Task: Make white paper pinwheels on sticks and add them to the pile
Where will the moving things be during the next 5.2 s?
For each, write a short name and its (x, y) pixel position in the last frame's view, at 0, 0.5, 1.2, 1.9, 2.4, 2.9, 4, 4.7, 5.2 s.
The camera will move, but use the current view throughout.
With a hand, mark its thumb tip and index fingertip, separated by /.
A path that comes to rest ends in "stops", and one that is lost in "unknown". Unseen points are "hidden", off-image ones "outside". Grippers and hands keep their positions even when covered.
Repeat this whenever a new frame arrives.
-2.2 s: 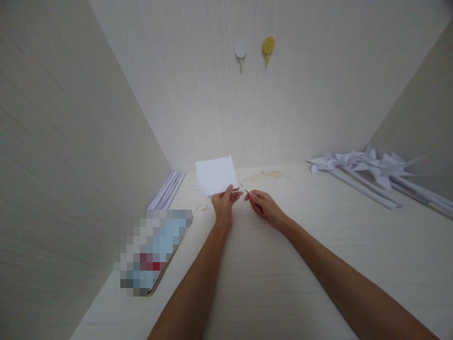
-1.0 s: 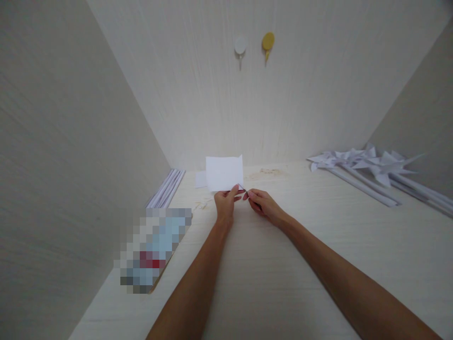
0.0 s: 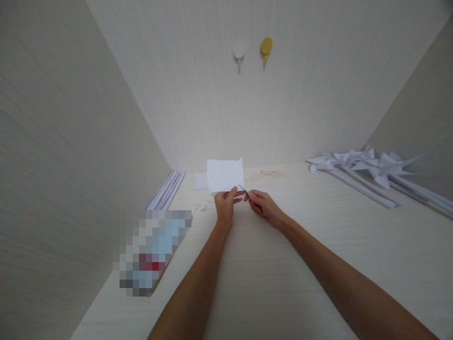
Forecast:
creased white paper square: (226, 176) (227, 173) (227, 173) (226, 174) (230, 175) (234, 176) (238, 178) stops

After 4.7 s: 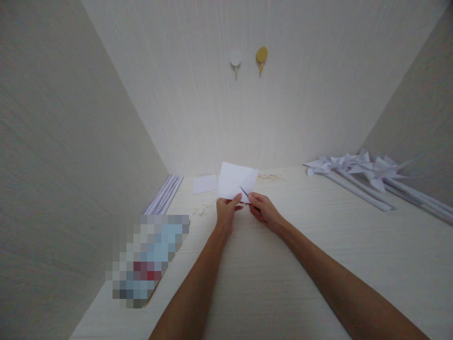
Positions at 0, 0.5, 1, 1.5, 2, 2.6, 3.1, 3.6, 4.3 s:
creased white paper square: (236, 182) (236, 183) (235, 185) (225, 173) (230, 184) (228, 185) (228, 183) (224, 180) (225, 180)
left hand: (243, 194)/(242, 194) (244, 194)/(242, 196) (224, 187)/(217, 195) (230, 189)/(224, 195) (241, 195)/(239, 196) (237, 191)/(238, 197) (238, 192)/(238, 196) (235, 190)/(235, 192) (235, 190)/(235, 192)

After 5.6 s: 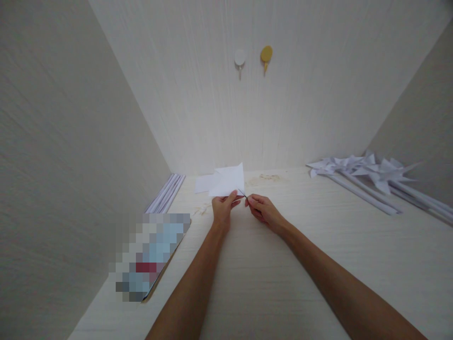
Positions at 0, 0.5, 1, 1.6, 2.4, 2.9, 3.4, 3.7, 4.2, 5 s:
creased white paper square: (228, 181) (232, 180) (235, 183) (237, 183) (234, 182) (235, 182) (238, 184) (238, 184) (236, 184) (231, 180)
left hand: (238, 191)/(237, 193) (242, 193)/(241, 194) (245, 195)/(244, 196) (246, 196)/(245, 197) (230, 189)/(228, 186) (231, 189)/(230, 187) (234, 191)/(231, 188) (234, 191)/(231, 189) (229, 189)/(223, 195) (242, 193)/(238, 196)

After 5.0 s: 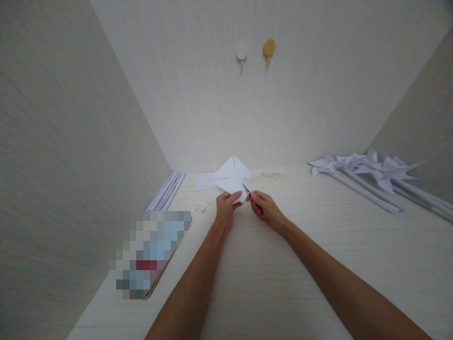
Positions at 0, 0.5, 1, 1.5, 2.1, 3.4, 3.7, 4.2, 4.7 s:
creased white paper square: (232, 178) (218, 179) (224, 179) (225, 180) (225, 179) (230, 179) (231, 177) (231, 179) (235, 180)
left hand: (243, 190)/(239, 193) (233, 187)/(234, 188) (239, 189)/(238, 189) (240, 190)/(238, 189) (240, 189)/(238, 189) (245, 194)/(242, 193) (242, 191)/(239, 191) (234, 187)/(229, 184) (237, 189)/(232, 186)

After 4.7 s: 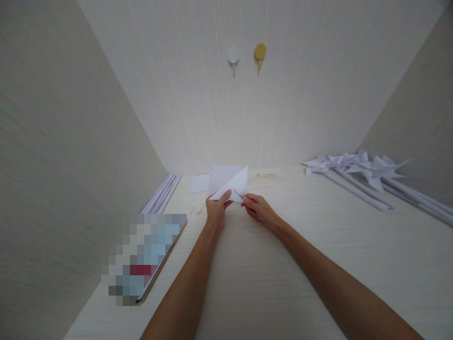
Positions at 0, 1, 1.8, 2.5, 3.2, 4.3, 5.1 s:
small dark thread snips: (243, 197) (243, 197) (243, 196) (242, 197) (251, 191) stops
left hand: (231, 191)/(226, 188) (234, 192)/(230, 189) (235, 192)/(230, 189) (231, 191)/(227, 188) (236, 191)/(233, 187) (235, 189)/(230, 190) (240, 192)/(237, 194)

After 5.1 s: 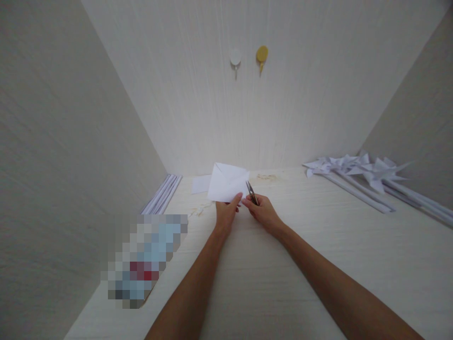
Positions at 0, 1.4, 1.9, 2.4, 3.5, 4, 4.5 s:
creased white paper square: (228, 183) (233, 186) (242, 189) (235, 188) (230, 191) (223, 185) (225, 186)
small dark thread snips: (252, 194) (255, 191) (272, 185) (254, 191) (252, 191) (250, 193) (256, 191)
left hand: (242, 193)/(238, 195) (224, 189)/(222, 190) (245, 196)/(242, 195) (244, 194)/(241, 191) (240, 192)/(233, 189) (236, 191)/(231, 191) (240, 193)/(235, 193)
right hand: (241, 200)/(249, 206) (245, 198)/(253, 202) (262, 183)/(265, 193) (244, 196)/(254, 206) (244, 200)/(247, 203) (242, 203)/(246, 204) (242, 199)/(246, 201)

